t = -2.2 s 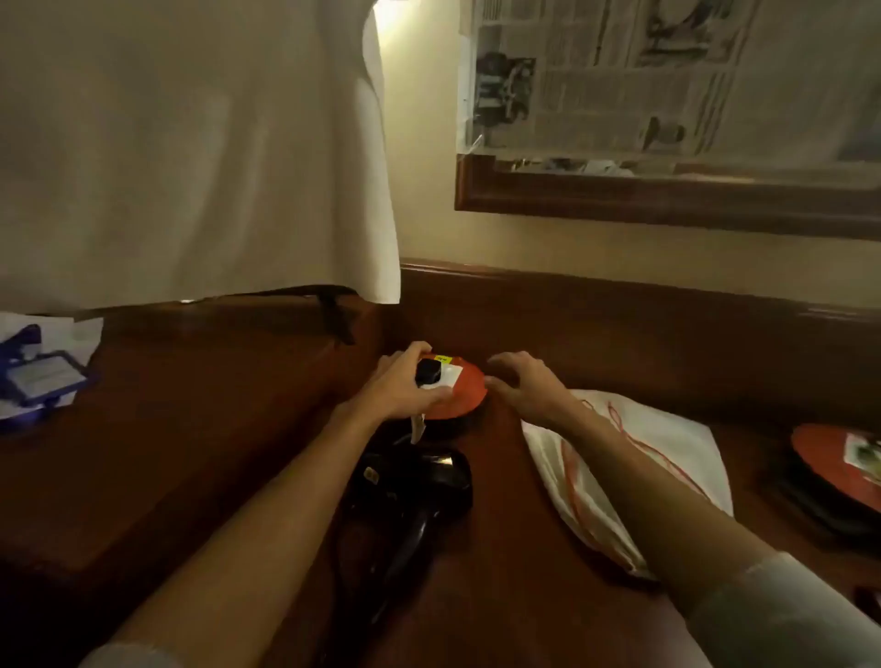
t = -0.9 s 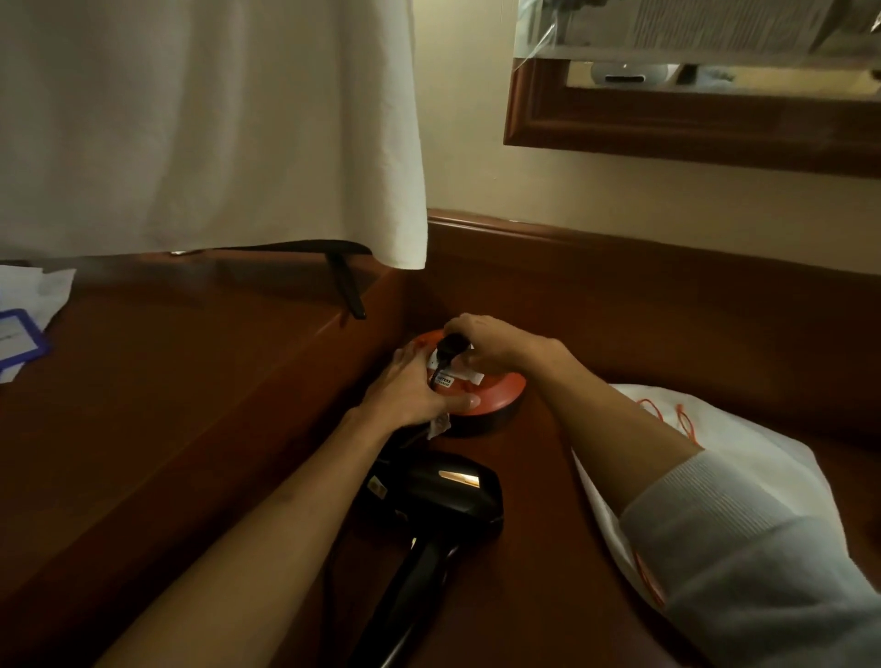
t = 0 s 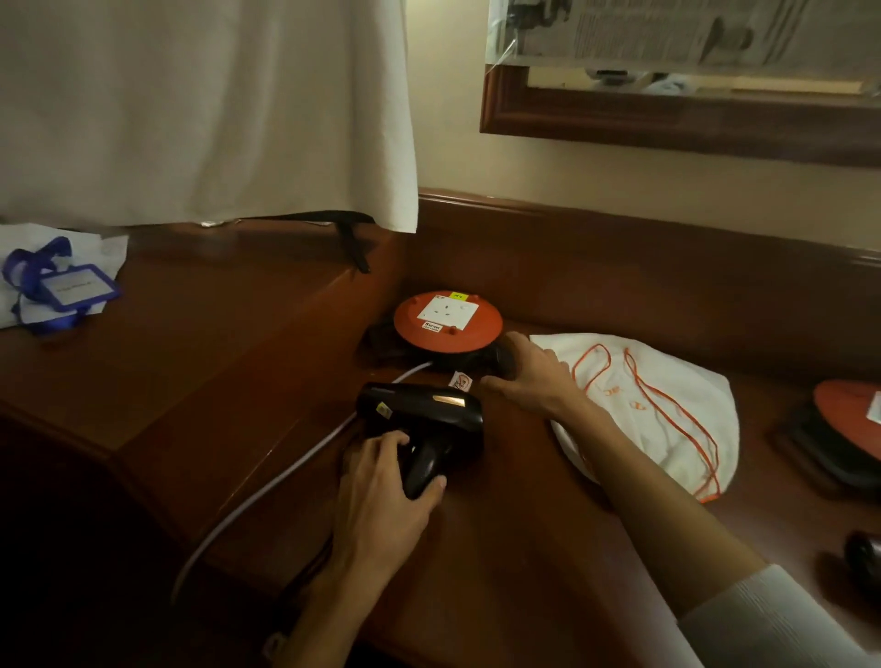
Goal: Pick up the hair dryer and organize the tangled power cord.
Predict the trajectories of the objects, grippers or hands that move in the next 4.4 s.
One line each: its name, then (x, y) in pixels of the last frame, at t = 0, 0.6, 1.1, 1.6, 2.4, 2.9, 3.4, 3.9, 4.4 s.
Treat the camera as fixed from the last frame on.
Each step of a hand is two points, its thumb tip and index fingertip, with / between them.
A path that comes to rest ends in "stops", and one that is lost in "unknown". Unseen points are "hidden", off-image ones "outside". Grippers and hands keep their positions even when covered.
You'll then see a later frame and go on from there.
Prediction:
black hair dryer with cord: (427, 424) (542, 378) (615, 271) (583, 284) (482, 414) (472, 444) (479, 443) (468, 384) (446, 471)
left hand: (443, 477)/(411, 437) (541, 456)/(514, 416) (572, 389)/(608, 440) (550, 546)/(554, 551) (563, 432)/(570, 418) (541, 467)/(513, 454) (546, 455)/(532, 452) (530, 379)/(513, 382) (532, 481)/(512, 472)
right hand: (480, 379)/(501, 338) (537, 428)/(489, 432) (620, 349)/(603, 313) (604, 374)/(623, 305) (584, 446)/(584, 421) (585, 442)/(574, 435) (594, 415)/(602, 409) (482, 519)/(483, 524) (576, 430)/(586, 443)

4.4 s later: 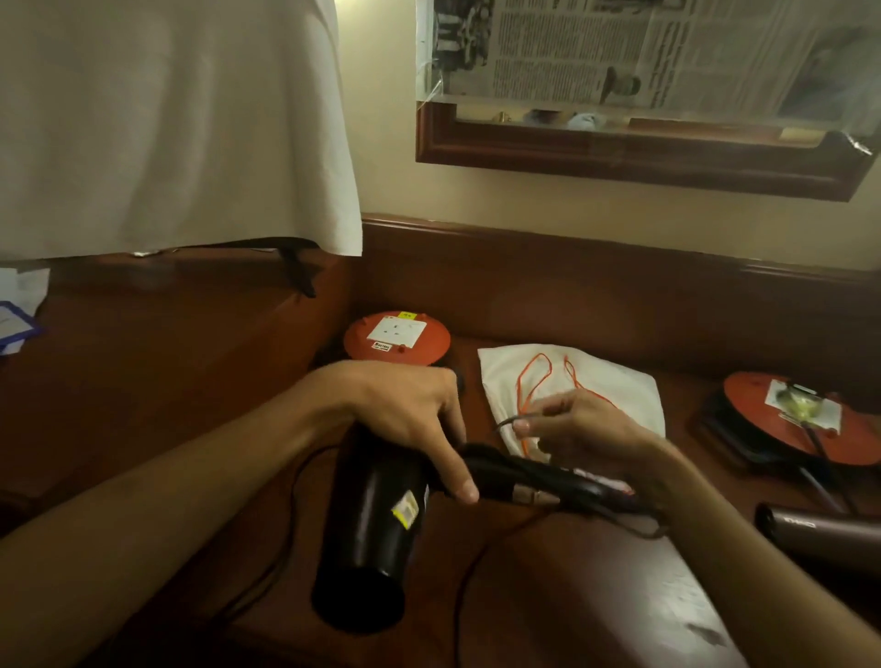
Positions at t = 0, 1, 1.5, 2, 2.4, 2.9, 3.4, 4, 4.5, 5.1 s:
black hair dryer with cord: (396, 485) (387, 448) (396, 502) (401, 499) (403, 484) (394, 480) (401, 495) (398, 525) (382, 522) (399, 493)
left hand: (472, 484)/(456, 478) (445, 450)/(430, 426) (458, 511)/(473, 477) (473, 512)/(465, 486) (469, 492)/(465, 458) (456, 487)/(455, 450) (465, 501)/(477, 474) (487, 534)/(473, 485) (463, 532)/(436, 489) (483, 469)/(468, 465)
right hand: (514, 433)/(524, 445) (557, 450)/(524, 439) (497, 595)/(493, 606) (502, 464)/(485, 485) (547, 493)/(504, 473) (579, 451)/(575, 466) (498, 524)/(484, 514) (497, 455)/(478, 459) (554, 449)/(565, 475) (489, 531)/(498, 563)

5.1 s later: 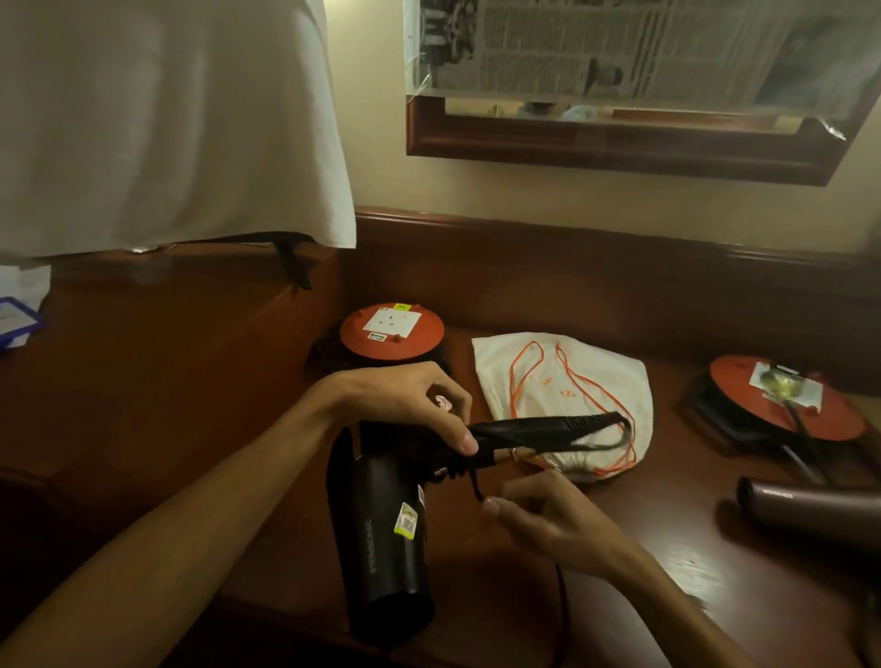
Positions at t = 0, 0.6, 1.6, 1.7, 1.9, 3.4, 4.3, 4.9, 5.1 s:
black hair dryer with cord: (392, 468) (384, 518) (366, 500) (373, 527) (376, 529) (373, 556) (359, 529) (374, 510) (374, 487)
left hand: (472, 444)/(458, 442) (469, 515)/(468, 497) (455, 475)/(453, 470) (456, 516)/(461, 491) (463, 525)/(460, 475) (467, 545)/(450, 517) (460, 496)/(460, 488) (463, 492)/(458, 486) (457, 441)/(456, 435)
right hand: (478, 503)/(487, 532) (482, 464)/(466, 474) (457, 513)/(483, 546) (464, 520)/(473, 518) (474, 453)/(486, 473) (450, 484)/(466, 499) (455, 516)/(478, 512) (458, 452)/(457, 469) (477, 439)/(446, 441)

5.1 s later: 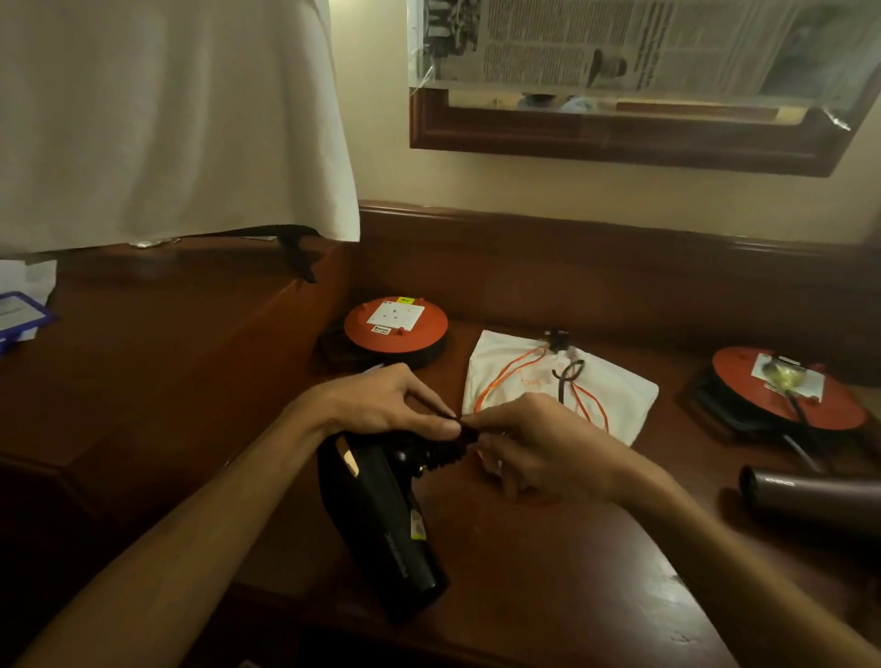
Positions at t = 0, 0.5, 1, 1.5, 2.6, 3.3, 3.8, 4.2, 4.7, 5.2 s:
black hair dryer with cord: (383, 475) (397, 482) (388, 506) (388, 478) (376, 517) (383, 487) (383, 451) (421, 476) (436, 489) (430, 493)
left hand: (464, 430)/(462, 425) (471, 425)/(472, 438) (490, 482)/(480, 469) (472, 433)/(464, 431) (472, 481)/(475, 475) (466, 436)/(468, 430) (431, 370)/(448, 369) (480, 397)/(479, 407) (465, 394)/(478, 413) (458, 398)/(473, 422)
right hand: (484, 427)/(454, 430) (481, 477)/(482, 499) (479, 450)/(492, 452) (509, 415)/(496, 415) (492, 478)/(497, 479) (487, 419)/(485, 434) (491, 424)/(466, 407) (479, 439)/(458, 433) (479, 448)/(468, 473) (544, 478)/(551, 511)

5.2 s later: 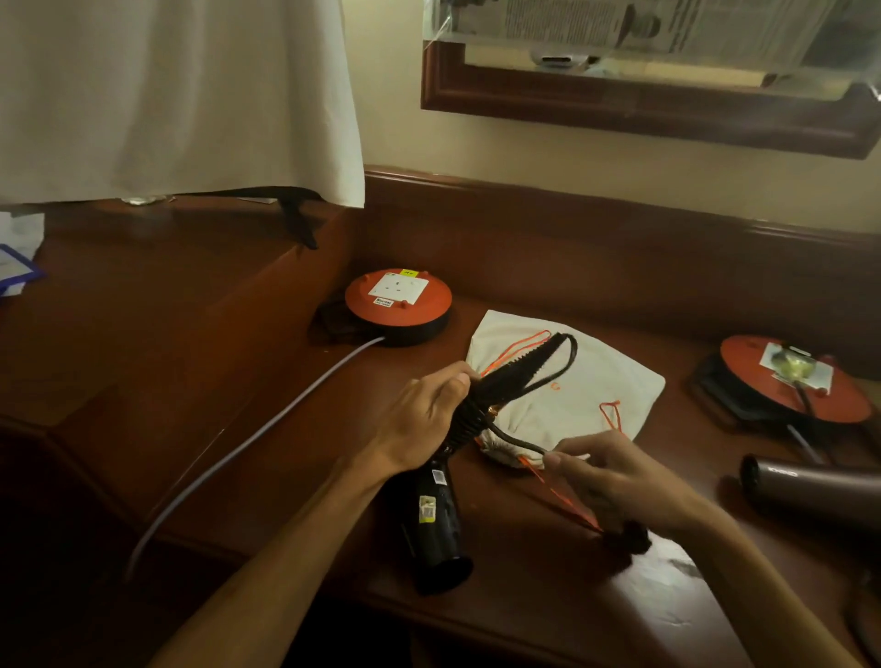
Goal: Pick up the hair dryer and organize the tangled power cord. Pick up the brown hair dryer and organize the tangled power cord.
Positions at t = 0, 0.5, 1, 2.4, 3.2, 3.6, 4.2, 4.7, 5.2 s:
black hair dryer with cord: (429, 468) (428, 506) (421, 491) (415, 488) (389, 489) (340, 458) (380, 395) (393, 383) (388, 379)
left hand: (462, 373)/(476, 399) (539, 490)/(504, 420) (520, 467)/(519, 427) (520, 422)/(508, 401) (500, 453)/(476, 425) (420, 471)/(418, 428) (356, 381)/(338, 349) (405, 347)/(407, 331) (532, 412)/(538, 385)
right hand: (548, 459)/(552, 492) (509, 422)/(523, 429) (523, 467)/(516, 452) (561, 420)/(556, 417) (537, 424)/(533, 432) (475, 462)/(481, 419) (414, 426)/(426, 389) (368, 417)/(406, 381) (543, 428)/(558, 427)

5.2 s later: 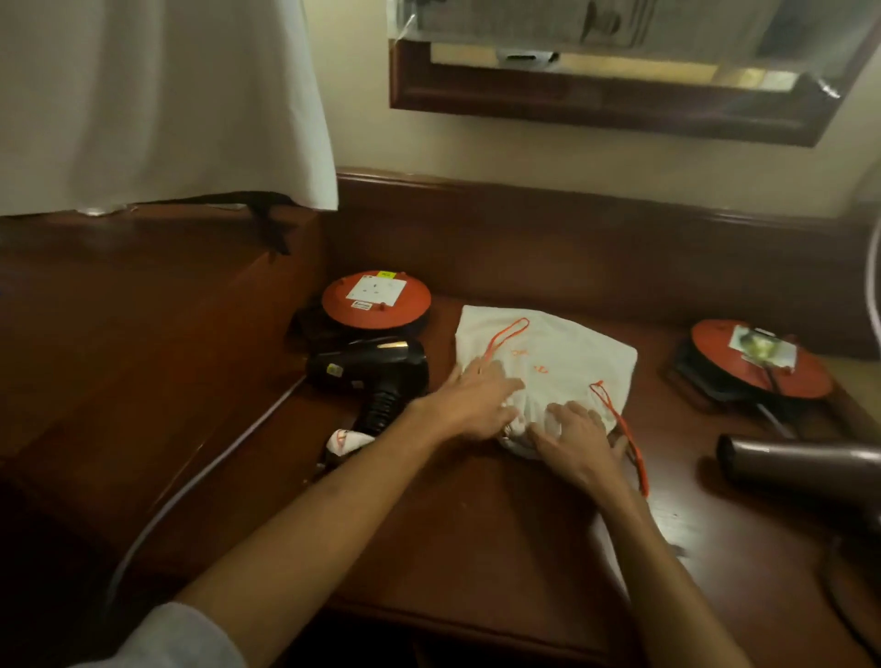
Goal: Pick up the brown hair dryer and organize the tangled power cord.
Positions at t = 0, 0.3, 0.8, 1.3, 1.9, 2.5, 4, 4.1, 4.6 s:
brown hair dryer with cord: (822, 470) (822, 470) (822, 470) (822, 470) (822, 470) (822, 470) (770, 454) (743, 454) (674, 445)
white bag with orange drawstrings: (542, 375) (537, 361) (525, 357) stops
left hand: (516, 407)/(521, 380) (533, 399)/(532, 386) (743, 372)/(732, 356) (783, 348)/(760, 319) (759, 366)/(735, 318) (760, 369)/(737, 320) (802, 482)/(869, 423) (802, 478)/(834, 431) (729, 428)/(721, 399)
right hand: (528, 422)/(542, 420) (550, 403)/(562, 388) (790, 369)/(799, 347) (789, 353)/(778, 349) (777, 326)/(790, 321) (761, 317)/(792, 332) (879, 519)/outside (854, 491)/(865, 434) outside

